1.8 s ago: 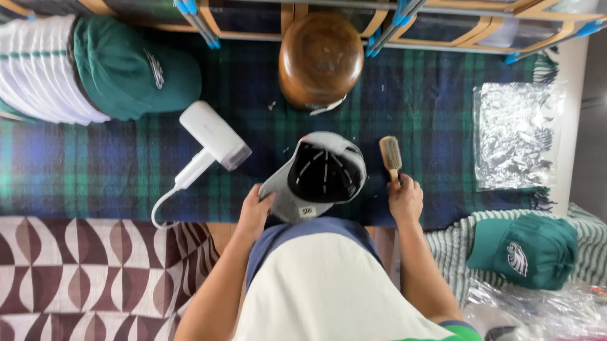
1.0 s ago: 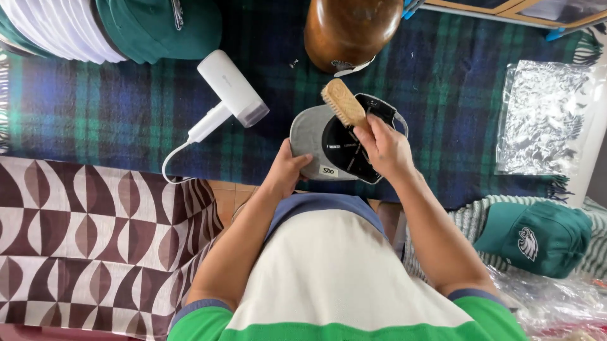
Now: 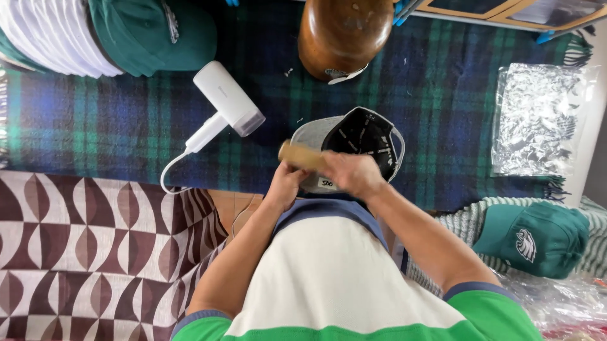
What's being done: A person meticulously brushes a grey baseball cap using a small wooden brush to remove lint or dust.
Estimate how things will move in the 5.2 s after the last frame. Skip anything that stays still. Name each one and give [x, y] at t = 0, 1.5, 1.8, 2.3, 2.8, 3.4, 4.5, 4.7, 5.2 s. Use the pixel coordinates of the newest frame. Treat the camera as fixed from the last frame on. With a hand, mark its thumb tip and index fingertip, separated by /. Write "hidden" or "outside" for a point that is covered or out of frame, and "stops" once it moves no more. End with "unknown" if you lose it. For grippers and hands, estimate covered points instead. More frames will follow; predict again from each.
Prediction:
grey baseball cap: [349, 145] [343, 151] [344, 153] [342, 148] [346, 148] [346, 150] [349, 146] [347, 145] [338, 131]
small wooden brush: [308, 159] [354, 114] [345, 119] [346, 108] [332, 132] [349, 114] [339, 120] [356, 108] [354, 120]
right hand: [318, 168]/[328, 160] [351, 135]/[368, 135] [344, 141]/[361, 144] [343, 129]/[361, 131] [336, 148]/[356, 148] [348, 136]/[365, 143] [340, 141]/[359, 145] [351, 130]/[368, 135] [353, 145]/[367, 145]

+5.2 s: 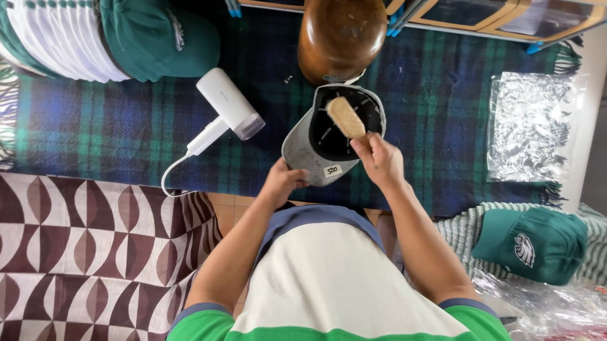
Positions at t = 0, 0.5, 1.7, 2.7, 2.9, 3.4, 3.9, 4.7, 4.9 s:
grey baseball cap: [334, 133] [340, 130] [317, 125] [324, 121] [324, 121] [326, 126] [330, 129] [327, 124] [324, 123]
small wooden brush: [349, 121] [374, 143] [373, 155] [345, 172] [334, 186] [338, 165] [362, 145] [362, 161] [374, 151]
left hand: [309, 173]/[301, 157] [319, 147]/[315, 146] [310, 151]/[307, 154] [309, 145]/[307, 149] [308, 144]/[305, 148] [307, 150]/[302, 159] [311, 152]/[306, 155] [308, 148]/[305, 152] [308, 146]/[306, 152]
right hand: [348, 145]/[362, 146] [373, 166]/[380, 165] [367, 175]/[375, 182] [352, 191]/[360, 189] [347, 203]/[356, 199] [352, 185]/[356, 187] [363, 167]/[375, 170] [364, 182]/[375, 184] [374, 173]/[382, 176]

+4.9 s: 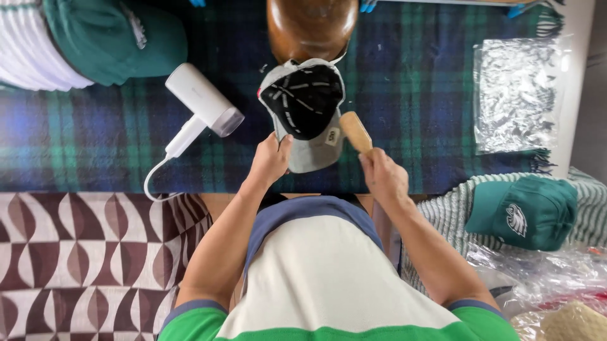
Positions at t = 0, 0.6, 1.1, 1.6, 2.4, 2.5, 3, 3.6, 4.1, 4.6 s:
grey baseball cap: [304, 111] [309, 113] [316, 119] [326, 122] [325, 130] [317, 127] [324, 123] [324, 138] [317, 131] [318, 122]
small wooden brush: [358, 135] [359, 128] [330, 144] [316, 133] [327, 128] [312, 141] [296, 141] [328, 128] [330, 133] [311, 145]
left hand: [290, 136]/[289, 143] [290, 137]/[289, 148] [306, 155]/[300, 150] [306, 163]/[295, 157] [297, 165]/[291, 159] [300, 165]/[290, 158] [302, 162]/[292, 157] [296, 163]/[285, 155] [297, 157]/[286, 150] [292, 154]/[281, 147]
right hand: [360, 158]/[369, 160] [362, 151]/[373, 155] [345, 171]/[349, 152] [325, 153]/[328, 140] [330, 148]/[337, 144] [321, 158]/[323, 150] [308, 162]/[310, 152] [336, 146]/[338, 136] [339, 151]/[341, 146] [324, 166]/[326, 157]

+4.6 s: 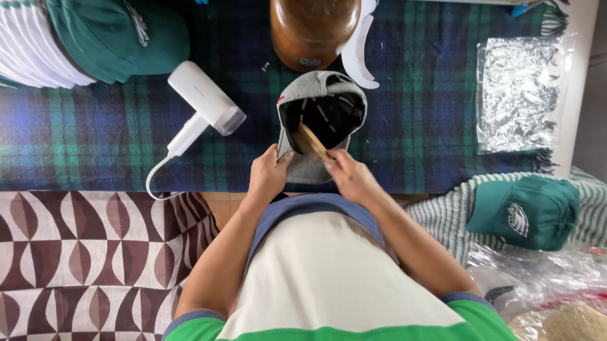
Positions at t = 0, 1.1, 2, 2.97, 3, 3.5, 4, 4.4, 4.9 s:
grey baseball cap: [320, 121] [326, 126] [312, 135] [321, 144] [321, 141] [314, 135] [320, 133] [320, 137] [304, 123]
small wooden brush: [313, 144] [302, 133] [323, 127] [310, 140] [309, 140] [335, 133] [323, 134] [336, 131] [330, 137]
left hand: [294, 153]/[283, 146] [298, 158]/[294, 153] [288, 136]/[279, 140] [289, 147]/[279, 151] [290, 148]/[279, 152] [282, 142]/[275, 147] [298, 165]/[290, 158] [305, 167]/[298, 162] [295, 158]/[284, 151]
right hand: [326, 165]/[328, 156] [314, 158]/[316, 144] [335, 154]/[336, 139] [325, 158]/[326, 146] [320, 162]/[320, 151] [343, 158]/[346, 149] [334, 157]/[336, 142] [342, 153]/[345, 140] [343, 159]/[344, 144]

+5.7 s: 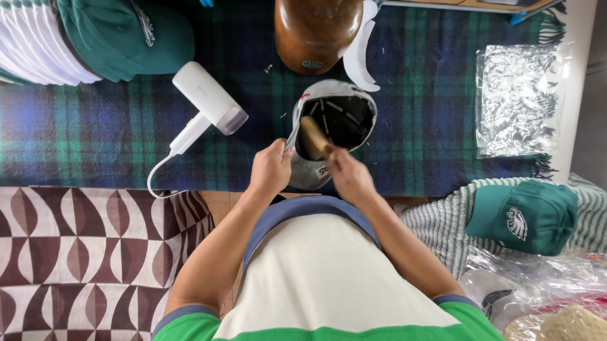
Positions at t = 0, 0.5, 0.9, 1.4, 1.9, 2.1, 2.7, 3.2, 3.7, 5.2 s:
grey baseball cap: [328, 129] [302, 126] [308, 113] [294, 100] [316, 101] [305, 96] [311, 96] [306, 98] [309, 97] [307, 115]
small wooden brush: [316, 138] [349, 108] [344, 41] [315, 130] [304, 121] [333, 117] [326, 114] [326, 129] [303, 126] [314, 118]
left hand: [290, 150]/[289, 144] [288, 114]/[281, 117] [272, 98]/[255, 68] [255, 105]/[258, 97] [284, 106]/[283, 98] [274, 106]/[274, 98] [278, 103]/[277, 95] [278, 104]/[275, 94] [272, 102]/[271, 93] [304, 75]/[302, 78]
right hand: [328, 160]/[331, 155] [359, 136]/[358, 126] [335, 91]/[346, 86] [324, 163]/[333, 151] [316, 150]/[314, 133] [335, 145]/[340, 128] [333, 144]/[336, 127] [333, 157]/[334, 154] [314, 154]/[310, 141] [331, 135]/[326, 118]

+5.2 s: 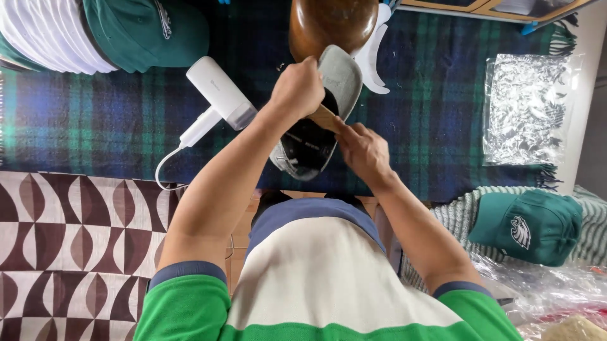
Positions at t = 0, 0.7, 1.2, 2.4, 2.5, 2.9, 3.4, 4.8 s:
grey baseball cap: [318, 116] [322, 109] [320, 108] [328, 106] [331, 102] [324, 103] [336, 104] [324, 103]
small wooden brush: [324, 118] [316, 150] [323, 153] [323, 124] [326, 132] [312, 143] [327, 149] [330, 116]
left hand: [318, 76]/[314, 79] [320, 74]/[317, 78] [319, 67]/[314, 71] [329, 65]/[321, 72] [326, 66]/[320, 75] [322, 65]/[315, 70] [330, 71]/[325, 65] [321, 66]/[319, 71]
right hand: [340, 136]/[336, 119] [338, 161]/[322, 157] [340, 161]/[328, 161] [350, 148]/[338, 130] [344, 147]/[333, 134] [333, 159]/[325, 146] [337, 165]/[330, 155] [350, 137]/[345, 120]

